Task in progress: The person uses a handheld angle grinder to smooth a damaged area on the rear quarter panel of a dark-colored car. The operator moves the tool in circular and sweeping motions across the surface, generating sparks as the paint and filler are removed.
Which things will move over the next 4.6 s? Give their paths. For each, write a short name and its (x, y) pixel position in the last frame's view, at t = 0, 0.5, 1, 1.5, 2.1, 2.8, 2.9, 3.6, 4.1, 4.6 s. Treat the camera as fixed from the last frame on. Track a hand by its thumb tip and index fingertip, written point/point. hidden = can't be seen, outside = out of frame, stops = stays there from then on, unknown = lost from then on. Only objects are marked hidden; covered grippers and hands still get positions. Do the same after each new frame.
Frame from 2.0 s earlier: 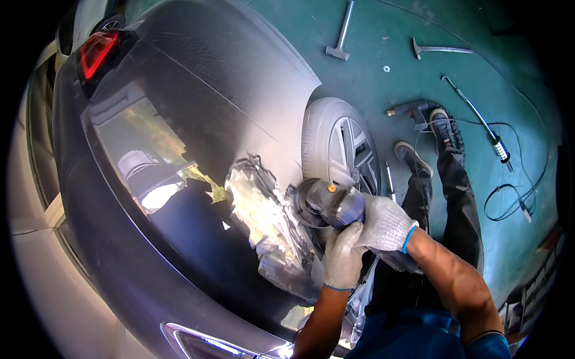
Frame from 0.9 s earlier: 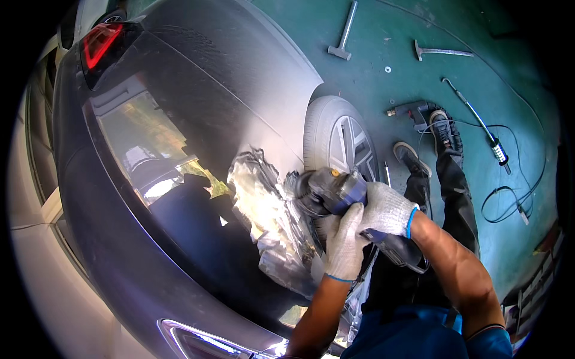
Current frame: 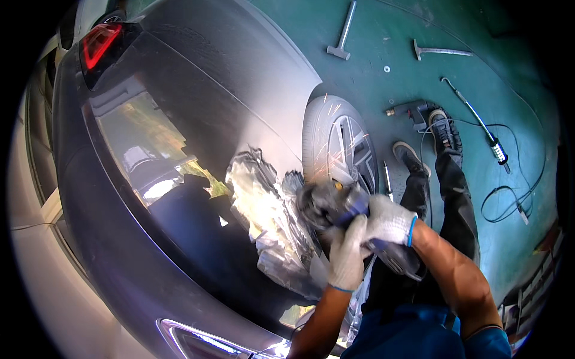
blue and gray angle grinder: (349, 205) (350, 208) (346, 203) (341, 186) (336, 206) (405, 163) (420, 156) (457, 139) (386, 174) (322, 174)
left hand: (358, 220)/(365, 218) (357, 220)/(363, 219) (349, 214)/(355, 211) (346, 208)/(351, 197) (353, 221)/(349, 197) (246, 143)/(215, 109) (238, 121)/(208, 88) (324, 237)/(310, 194) (372, 240)/(369, 221) (345, 187)/(333, 160)
right hand: (354, 242)/(362, 223) (351, 237)/(363, 225) (345, 233)/(346, 213) (343, 224)/(350, 203) (352, 227)/(360, 193) (395, 197)/(399, 159) (411, 192)/(411, 155) (448, 166)/(444, 150) (383, 213)/(383, 178) (340, 193)/(346, 161)

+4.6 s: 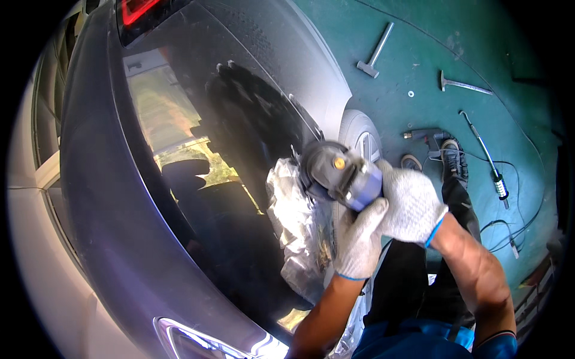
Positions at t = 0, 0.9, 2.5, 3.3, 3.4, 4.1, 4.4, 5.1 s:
blue and gray angle grinder: (359, 187) (350, 152) (369, 217) (362, 183) (362, 185) (359, 175) (362, 187) (364, 185)
left hand: (383, 202)/(371, 175) (372, 172)/(368, 146) (391, 233)/(382, 204) (371, 202)/(367, 182) (371, 202)/(367, 182) unknown
right hand: (374, 207)/(383, 177) (374, 172)/(377, 144) (388, 234)/(392, 201) (371, 206)/(380, 178) (371, 206)/(380, 179) (373, 203)/(383, 176) (379, 217)/(387, 187) (382, 213)/(390, 186)

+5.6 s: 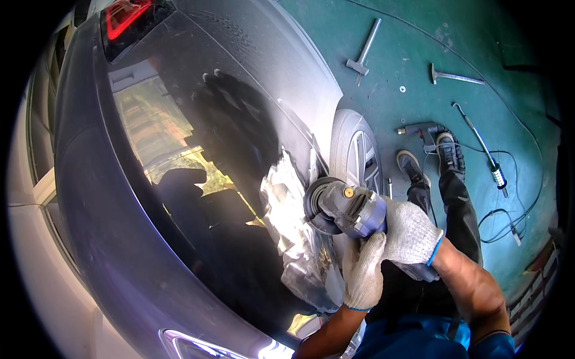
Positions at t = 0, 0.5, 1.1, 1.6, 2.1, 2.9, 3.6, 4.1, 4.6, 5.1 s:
blue and gray angle grinder: (366, 215) (354, 178) (358, 204) (362, 212) (361, 215) (362, 199) (359, 193) (362, 193) (360, 184) (353, 184)
left hand: (374, 230)/(370, 210) (364, 203)/(367, 189) (367, 231)/(364, 220) (368, 226)/(368, 224) (371, 234)/(363, 228) (366, 221)/(364, 208) (364, 215)/(365, 203) (367, 212)/(368, 204) (365, 213)/(361, 193) (355, 214)/(353, 192)
right hand: (370, 238)/(377, 206) (360, 221)/(367, 194) (360, 243)/(365, 221) (360, 243)/(364, 223) (360, 242)/(367, 228) (360, 229)/(367, 209) (359, 223)/(366, 204) (361, 217)/(369, 207) (360, 223)/(369, 198) (355, 222)/(364, 194)

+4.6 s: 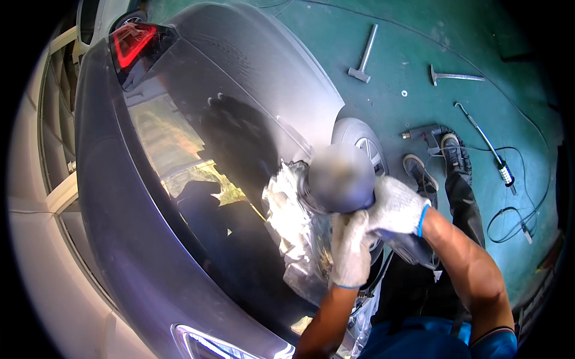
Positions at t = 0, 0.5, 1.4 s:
blue and gray angle grinder: (356, 190) (349, 191) (332, 176)
left hand: (360, 218)/(358, 199) (350, 219)/(350, 199) (336, 193)/(341, 167)
right hand: (356, 227)/(366, 204) (351, 227)/(361, 199) (345, 198)/(358, 174)

